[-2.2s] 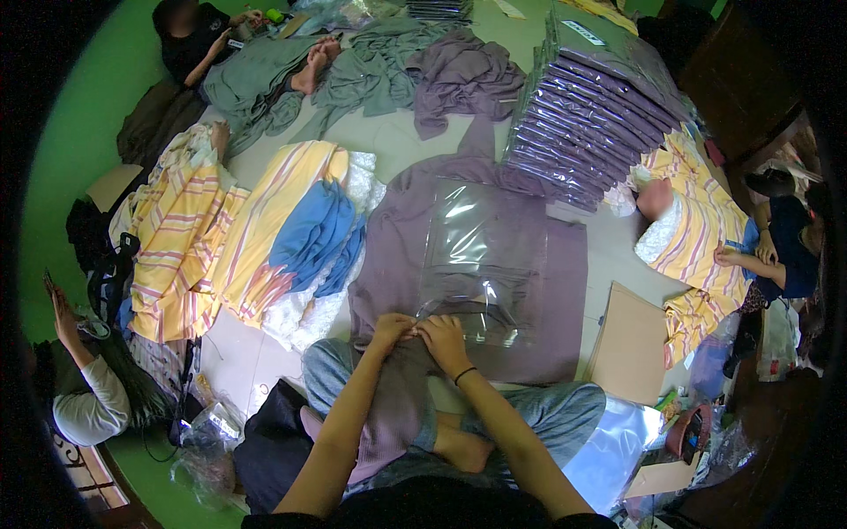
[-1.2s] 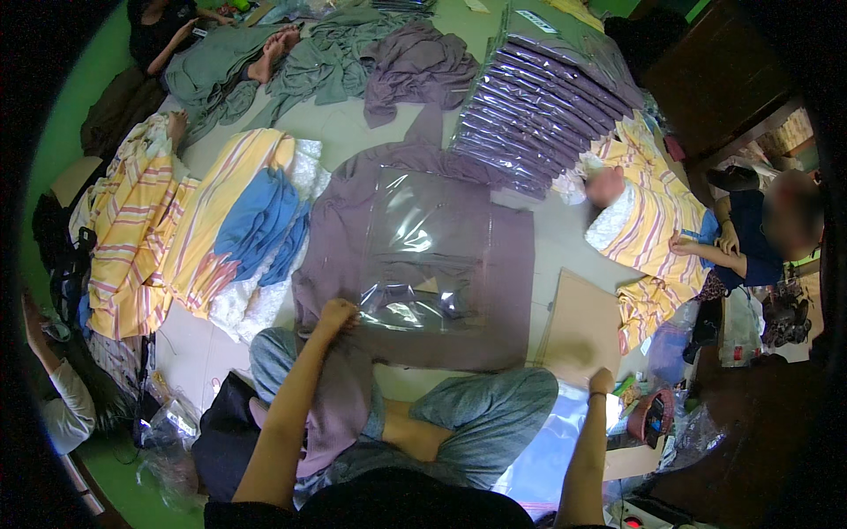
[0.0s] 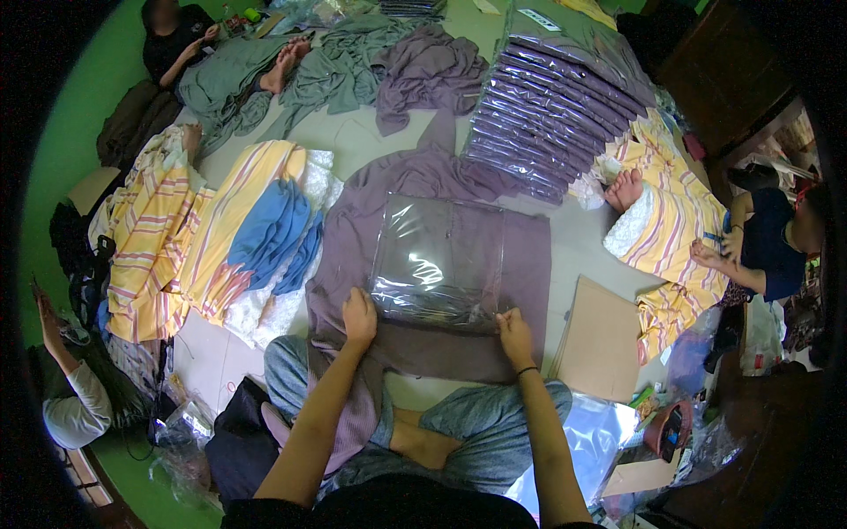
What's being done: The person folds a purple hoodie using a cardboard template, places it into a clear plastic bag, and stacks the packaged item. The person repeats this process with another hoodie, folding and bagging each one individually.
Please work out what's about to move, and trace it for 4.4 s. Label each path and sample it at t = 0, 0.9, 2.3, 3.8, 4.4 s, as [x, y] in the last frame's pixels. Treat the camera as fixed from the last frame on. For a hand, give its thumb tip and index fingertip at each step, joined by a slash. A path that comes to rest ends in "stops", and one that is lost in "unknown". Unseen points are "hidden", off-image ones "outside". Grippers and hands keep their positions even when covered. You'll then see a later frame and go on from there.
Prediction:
purple garment in clear plastic bag: [439, 262] [440, 260] [442, 217] [438, 290] [437, 292]
left hand: [367, 295]/[363, 297] [406, 320]/[393, 283] [361, 217]/[332, 181] [430, 282]/[424, 255] [386, 312]/[369, 306]
right hand: [497, 316]/[505, 320] [418, 338]/[418, 304] [535, 246]/[538, 228] [453, 291]/[466, 267] [430, 336]/[448, 303]

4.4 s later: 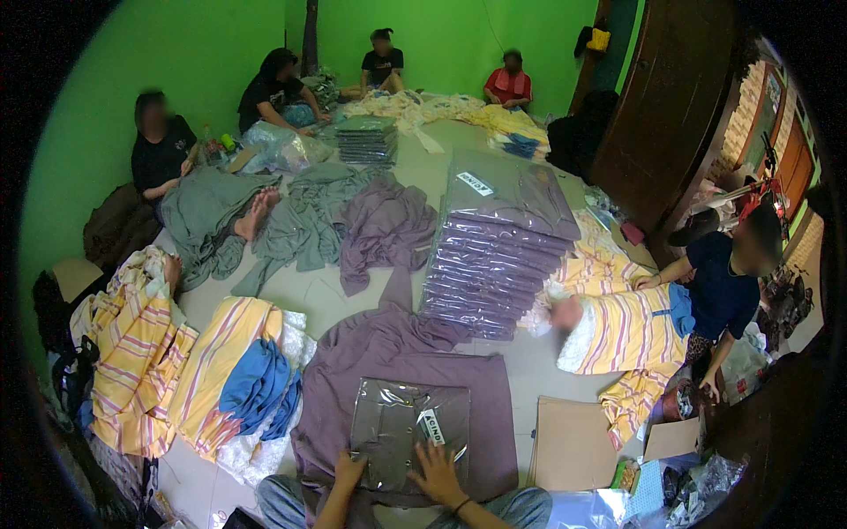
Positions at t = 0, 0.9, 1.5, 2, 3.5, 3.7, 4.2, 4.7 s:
purple garment in clear plastic bag: [410, 434] [583, 369] [512, 184] [509, 188] [510, 180] stops
left hand: [365, 454]/[348, 449] [381, 478]/[358, 453] [379, 484]/[357, 453] unknown
right hand: [409, 471]/[421, 442] [640, 338]/[648, 315] [527, 207]/[513, 191] [518, 224]/[504, 207] [528, 496]/[545, 486] [527, 496]/[544, 487] stops

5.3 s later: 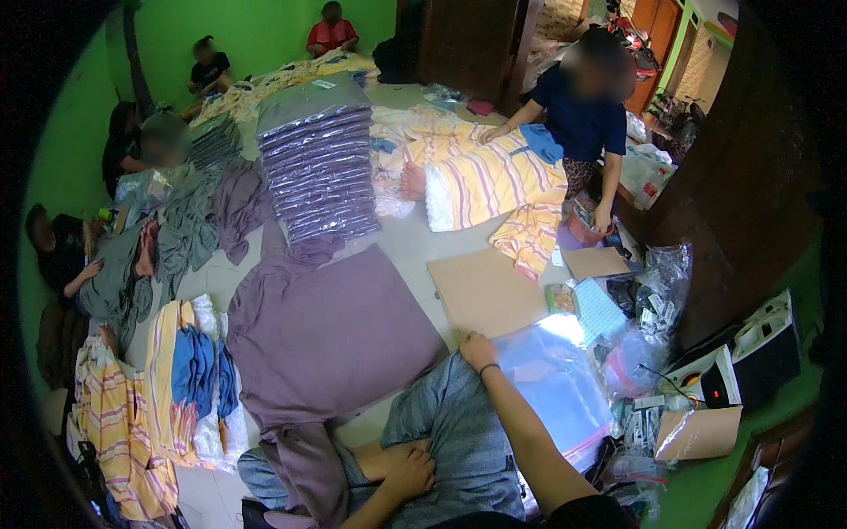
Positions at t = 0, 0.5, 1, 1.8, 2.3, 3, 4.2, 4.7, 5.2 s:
brown cardboard template sheet: [486, 292] [486, 292] [486, 293] [442, 347] [410, 391] [425, 381] [296, 357] [297, 357] [306, 364]
purple hoodie: [331, 333] [331, 333] [331, 333] [331, 333] [331, 333] [331, 333] [324, 348] [320, 350] [328, 349]
left hand: [433, 475]/[429, 468] [435, 468]/[429, 465] [436, 468]/[430, 464] [403, 433]/[404, 421] [384, 436]/[375, 417] [362, 417]/[385, 410] [330, 503]/[321, 492] [340, 525]/[308, 498] [320, 507]/[315, 507]
right hand: [458, 340]/[470, 338] [459, 332]/[481, 315] [463, 332]/[468, 328] [456, 395]/[456, 388] [450, 433]/[428, 424] [482, 426]/[454, 405] [337, 388]/[315, 382] [374, 379]/[347, 371] [431, 392]/[418, 342]

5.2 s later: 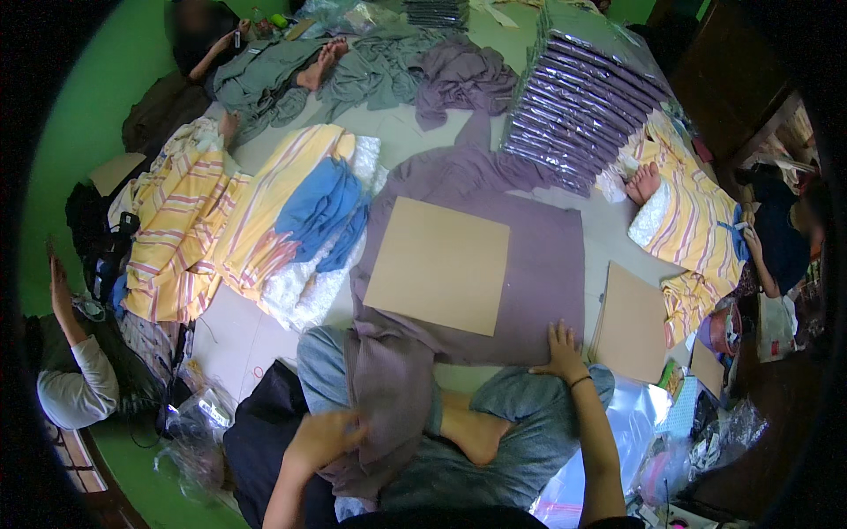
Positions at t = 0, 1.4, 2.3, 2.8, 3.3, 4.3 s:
brown cardboard template sheet: [439, 264] [439, 264] [439, 264] [439, 264] [459, 276] [464, 271]
purple hoodie: [466, 267] [466, 267] [466, 267] [466, 267] [466, 267] [483, 277]
left hand: [369, 430]/[359, 422] [482, 449]/[502, 428] [470, 448]/[482, 427] [482, 431]/[491, 419] [426, 275]/[392, 245] [405, 354]/[395, 341]
right hand: [530, 374]/[552, 322] [547, 422]/[561, 401] [529, 437]/[533, 423] [532, 350]/[541, 333] [521, 311]/[546, 289] [471, 337]/[469, 310]

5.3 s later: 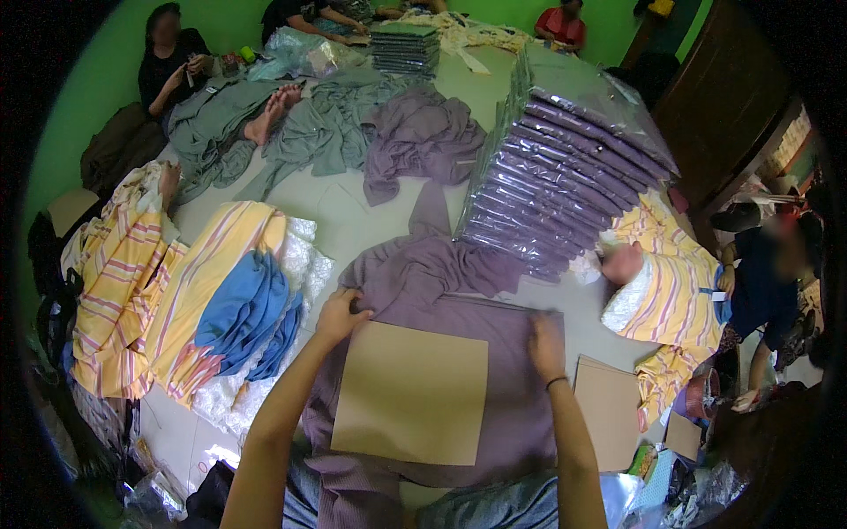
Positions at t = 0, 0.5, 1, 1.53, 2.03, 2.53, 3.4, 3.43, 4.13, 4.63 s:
brown cardboard template sheet: [412, 391] [412, 391] [420, 382] [417, 370] [412, 373] [413, 373] [412, 370] [413, 370] [425, 353] [425, 353]
purple hoodie: [434, 381] [434, 377] [433, 378] [428, 372] [427, 373] [428, 375] [432, 376] [432, 376] [433, 376] [443, 357]
left hand: [362, 308]/[357, 299] [352, 254]/[350, 242] [332, 431]/[324, 421] [327, 412]/[318, 413] [330, 412]/[324, 415] [326, 407]/[322, 416] [351, 416]/[346, 369] [356, 417]/[362, 369] [374, 388]/[391, 360] [361, 393]/[354, 355]
right hand: [532, 340]/[534, 319] [562, 319]/[562, 308] [393, 448]/[381, 416] [399, 430]/[375, 409] [366, 405]/[360, 368] [360, 408]/[350, 369] [379, 522]/[360, 496] outside/[354, 516] [436, 326]/[432, 312] [499, 451]/[501, 437]

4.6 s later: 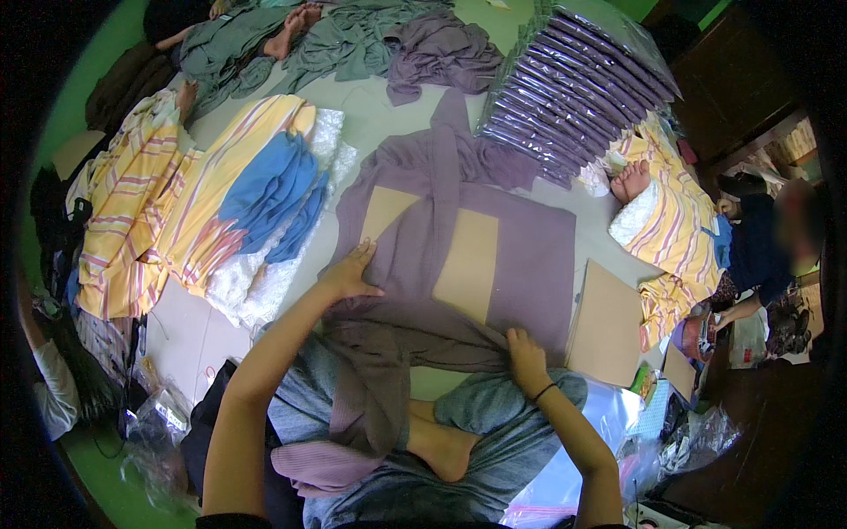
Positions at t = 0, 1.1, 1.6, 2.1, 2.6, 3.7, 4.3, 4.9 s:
left hand: [379, 279]/[372, 243] [357, 258]/[365, 242] [350, 249]/[354, 242] [352, 274]/[359, 253] [358, 265]/[360, 252] [362, 267]/[363, 254] [356, 272]/[364, 265] [358, 279]/[365, 278]
right hand: [510, 350]/[513, 334] [424, 255]/[427, 250] [392, 276]/[393, 271] [382, 269]/[383, 267] [348, 394]/[346, 387] [567, 293]/[560, 293] [569, 302]/[578, 286] [556, 322]/[573, 305]

